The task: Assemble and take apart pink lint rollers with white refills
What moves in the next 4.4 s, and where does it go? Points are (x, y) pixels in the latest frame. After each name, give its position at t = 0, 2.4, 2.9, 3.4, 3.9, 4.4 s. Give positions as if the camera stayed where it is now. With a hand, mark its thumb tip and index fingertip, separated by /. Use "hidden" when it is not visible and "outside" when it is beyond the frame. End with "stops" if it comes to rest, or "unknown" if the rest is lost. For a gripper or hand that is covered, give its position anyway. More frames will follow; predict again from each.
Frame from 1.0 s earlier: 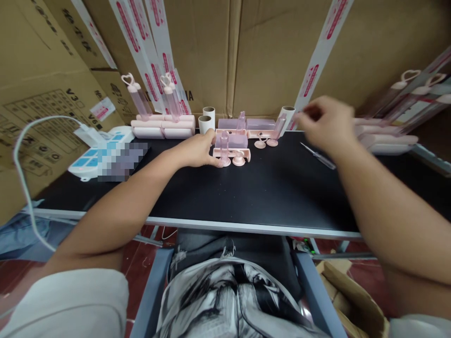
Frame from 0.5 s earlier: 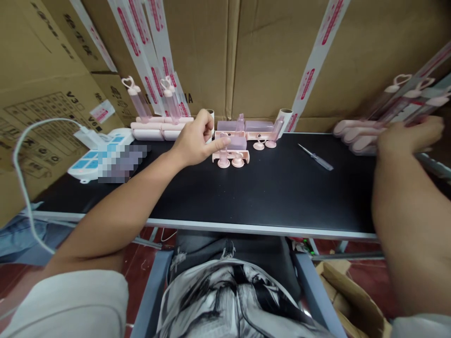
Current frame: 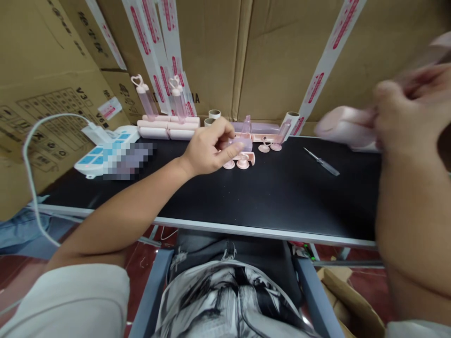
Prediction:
pink lint roller frame: hidden (441, 89) (255, 118) (239, 119) (229, 111) (260, 143)
white refill roll: hidden (330, 112) (241, 116) (225, 119) (216, 114) (247, 142)
translucent pink roller handle: hidden (400, 93) (290, 121) (279, 122) (272, 113) (287, 161)
pink heart-loop cap: hidden outside (332, 118) (331, 118) (293, 167) (294, 172)
left hand: (245, 149)/(231, 142) (300, 144)/(300, 127) (274, 127)/(255, 123) (256, 121)/(238, 121) (245, 118)/(229, 118) (271, 162)/(256, 134)

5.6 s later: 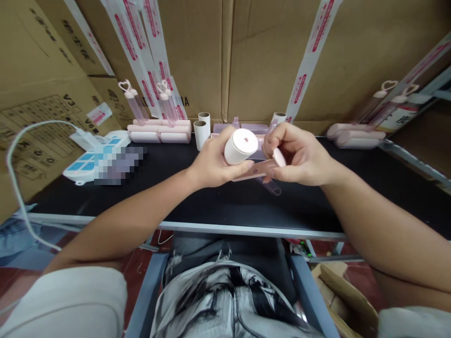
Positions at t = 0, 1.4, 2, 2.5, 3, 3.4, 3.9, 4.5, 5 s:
pink lint roller frame: (259, 169) (265, 164) (252, 148) (238, 145) (271, 147) (283, 146) (267, 161) stops
white refill roll: (240, 146) hidden hidden (248, 172) (248, 172) (248, 172) (248, 172) (236, 174) (236, 174)
translucent pink roller handle: (271, 186) hidden (266, 157) (305, 140) (301, 131) (300, 126) (282, 147) (300, 136) (305, 145)
left hand: (254, 167)/(244, 146) (268, 171)/(260, 177) (258, 157)/(263, 154) (241, 164)/(255, 162) (244, 158)/(262, 142) (235, 139)/(236, 125) (234, 140)/(236, 141) (228, 179)/(234, 169) (217, 179)/(236, 167)
right hand: (266, 181)/(278, 153) (266, 174)/(267, 149) (257, 171)/(264, 169) (295, 156)/(291, 150) unknown

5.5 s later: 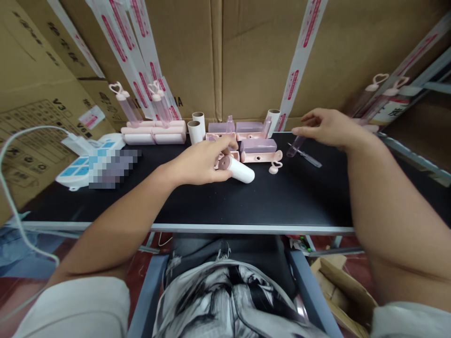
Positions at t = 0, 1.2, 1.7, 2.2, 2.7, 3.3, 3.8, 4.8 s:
white refill roll: (240, 171) (247, 148) (219, 175) (205, 172) stops
translucent pink roller handle: (297, 144) (297, 144) (297, 144) (297, 144) (297, 144) (297, 144) (299, 139) (265, 145)
round pink end plug: (225, 163) (221, 144) (197, 172) (175, 177) hidden hidden (255, 169) (255, 169)
round pink end plug: hidden (279, 149) (243, 173) (252, 178) (269, 171) stops
left hand: (227, 173)/(234, 153) (235, 154)/(216, 135) (209, 182)/(198, 169) (187, 180)/(176, 180) (248, 180)/(243, 182) (249, 173)/(249, 178) (241, 156)/(239, 160) (245, 168)/(248, 166)
right hand: (292, 132)/(300, 123) (270, 155)/(255, 141) (241, 179)/(233, 170) (262, 183)/(259, 184) (274, 168)/(272, 163) (270, 164)/(274, 171) (298, 126)/(309, 117) (257, 154)/(258, 138)

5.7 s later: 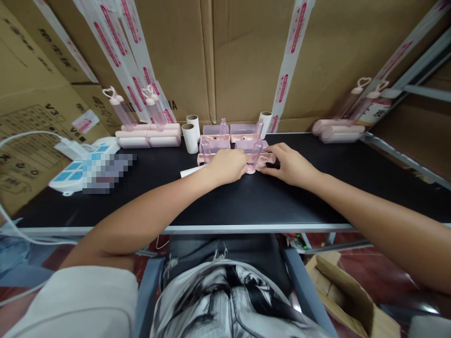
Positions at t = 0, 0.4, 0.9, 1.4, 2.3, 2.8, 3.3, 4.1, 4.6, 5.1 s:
white refill roll: (192, 172) (203, 172) (251, 185) (280, 140) stops
left hand: (246, 167)/(242, 164) (198, 179)/(193, 170) (241, 206)/(237, 185) (198, 126)/(196, 118) (171, 186)/(167, 174) (142, 185)/(151, 161) unknown
right hand: (261, 170)/(261, 154) (271, 163)/(273, 148) (256, 191)/(258, 163) (278, 131)/(284, 122) (290, 184)/(300, 164) (142, 273)/(155, 222) (165, 196)/(134, 193) (286, 102)/(285, 87) (273, 140)/(270, 143) (266, 160)/(265, 164)

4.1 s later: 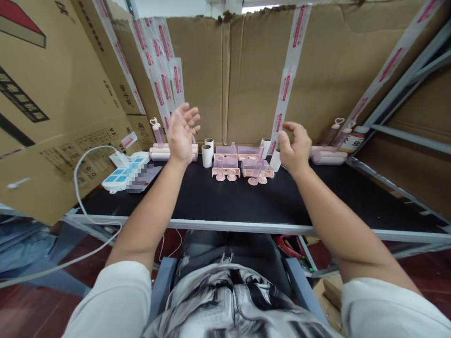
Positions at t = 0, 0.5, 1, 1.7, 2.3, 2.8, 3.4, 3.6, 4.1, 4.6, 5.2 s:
translucent pink roller handle: (220, 166) (220, 166) (220, 166) (220, 164) (218, 158) (221, 156) (227, 160) (226, 164) (230, 174) stops
pink heart-loop cap: (233, 173) (233, 173) (233, 173) (233, 173) (232, 168) (240, 162) (243, 164) (243, 168) (240, 172) stops
left hand: (183, 112)/(194, 105) (212, 141)/(213, 140) (218, 146)/(217, 144) (224, 163)/(223, 161) (213, 144)/(206, 148) (211, 139)/(206, 146) (219, 152)/(213, 153) (222, 166)/(219, 164) (233, 178)/(229, 181) (236, 183)/(227, 181) (235, 183)/(229, 181)
right hand: (280, 134)/(280, 124) (273, 160)/(271, 161) (268, 174)/(267, 178) (251, 156)/(248, 156) (235, 168)/(235, 170) (238, 165)/(250, 166) (239, 168)/(246, 165) (237, 170)/(237, 165) (236, 174)/(236, 174) (238, 178)/(235, 175) (239, 179)/(238, 175)

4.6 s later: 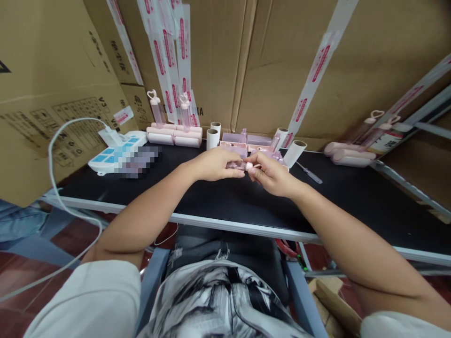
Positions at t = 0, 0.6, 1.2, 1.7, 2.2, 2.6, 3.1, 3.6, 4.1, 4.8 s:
translucent pink roller handle: (237, 165) (237, 167) (236, 167) (237, 167) (236, 168) (244, 154) (244, 158) (245, 161) (242, 173) (239, 185)
pink heart-loop cap: (252, 166) (251, 168) (250, 168) (250, 169) (250, 171) (264, 156) (260, 167) hidden hidden hidden
left hand: (244, 176)/(233, 173) (243, 176)/(234, 173) (243, 176)/(235, 173) (243, 176)/(234, 173) (243, 177)/(235, 174) (245, 155)/(240, 151) (242, 146)/(232, 146) (247, 162)/(241, 148) (227, 132)/(222, 135) (211, 143)/(214, 133)
right hand: (247, 172)/(244, 167) (248, 172)/(247, 168) (245, 174)/(248, 168) (245, 171)/(250, 170) (246, 171)/(249, 172) (262, 155)/(261, 154) (243, 168)/(248, 161) (241, 174)/(245, 169) (242, 183)/(250, 181) (240, 187)/(241, 181)

